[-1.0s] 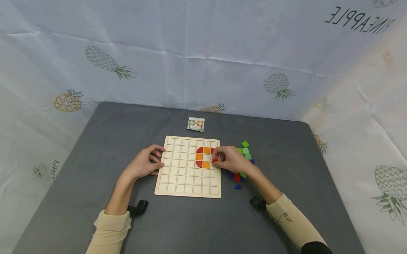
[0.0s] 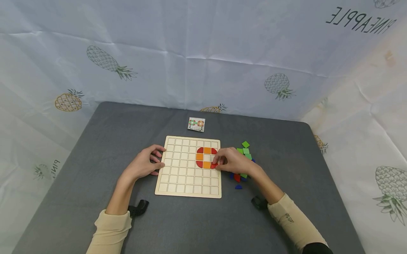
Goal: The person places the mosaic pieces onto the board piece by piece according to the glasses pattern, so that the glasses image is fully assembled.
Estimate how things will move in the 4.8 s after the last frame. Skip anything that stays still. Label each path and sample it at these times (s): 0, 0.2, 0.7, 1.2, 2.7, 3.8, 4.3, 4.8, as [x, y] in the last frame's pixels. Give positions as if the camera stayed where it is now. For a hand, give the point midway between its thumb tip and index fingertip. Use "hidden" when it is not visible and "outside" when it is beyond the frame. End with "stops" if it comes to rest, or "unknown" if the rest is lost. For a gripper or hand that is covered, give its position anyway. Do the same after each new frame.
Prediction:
orange square tile: hidden hidden hidden hidden [235, 170] [217, 159] stops
right hand: [214, 168] [213, 169] [214, 167] [226, 167] [237, 172] [220, 162] [216, 161] [216, 161]

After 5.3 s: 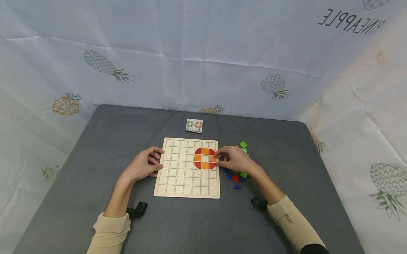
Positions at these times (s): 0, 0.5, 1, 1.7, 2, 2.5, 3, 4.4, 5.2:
blue semicircle tile: [226, 170] [226, 169] [226, 169] [226, 166] [226, 165] [215, 173] [211, 174] stops
right hand: [215, 162] [223, 168] [225, 172] [225, 169] [224, 168] [213, 177] [211, 177] [252, 163] [252, 163]

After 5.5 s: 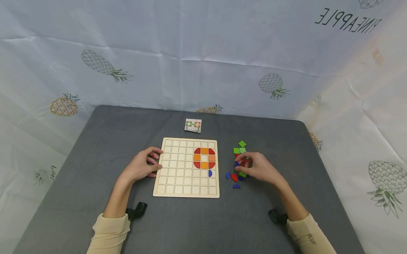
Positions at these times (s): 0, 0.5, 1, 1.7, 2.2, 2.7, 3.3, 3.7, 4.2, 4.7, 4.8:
blue semicircle tile: [237, 164] [214, 180] [212, 182] stops
blue semicircle tile: [242, 179] hidden hidden hidden hidden [241, 178] [241, 179] [241, 178] [241, 178] [231, 178] [226, 180]
right hand: [237, 168] [213, 184] [211, 185] [214, 185] [233, 175] [240, 179] [242, 182] [242, 182] [242, 182] [231, 182] [226, 184]

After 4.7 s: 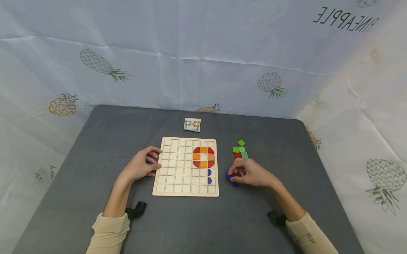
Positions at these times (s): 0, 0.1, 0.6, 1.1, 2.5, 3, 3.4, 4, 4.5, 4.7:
blue semicircle tile: [230, 177] [225, 179] [205, 187] stops
right hand: [230, 181] [225, 183] [206, 191] [205, 192] [232, 160] [242, 147] [241, 143] [244, 142] [241, 142] [236, 142]

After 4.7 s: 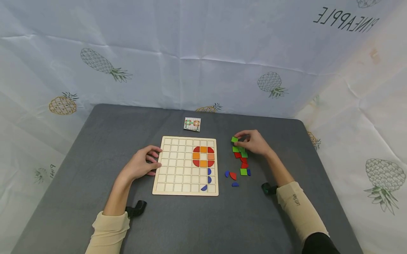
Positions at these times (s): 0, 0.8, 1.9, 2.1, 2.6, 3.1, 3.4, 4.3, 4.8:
green square tile: [235, 140] [208, 148] [189, 156] stops
right hand: [235, 142] [208, 150] [187, 158] [187, 158] [195, 154] [217, 149] [231, 148] [237, 148] [236, 149]

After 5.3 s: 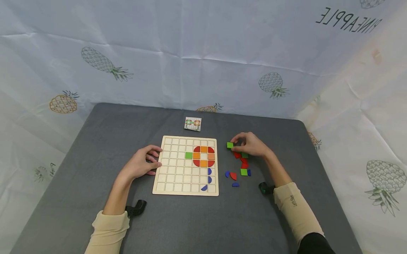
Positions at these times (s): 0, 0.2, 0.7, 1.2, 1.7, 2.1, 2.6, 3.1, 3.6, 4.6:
green square tile: [230, 145] [224, 146] [203, 149] [184, 154] stops
right hand: [232, 148] [226, 149] [204, 152] [185, 157] [182, 157] [181, 158] [186, 157] [205, 150] [229, 151] [234, 155]

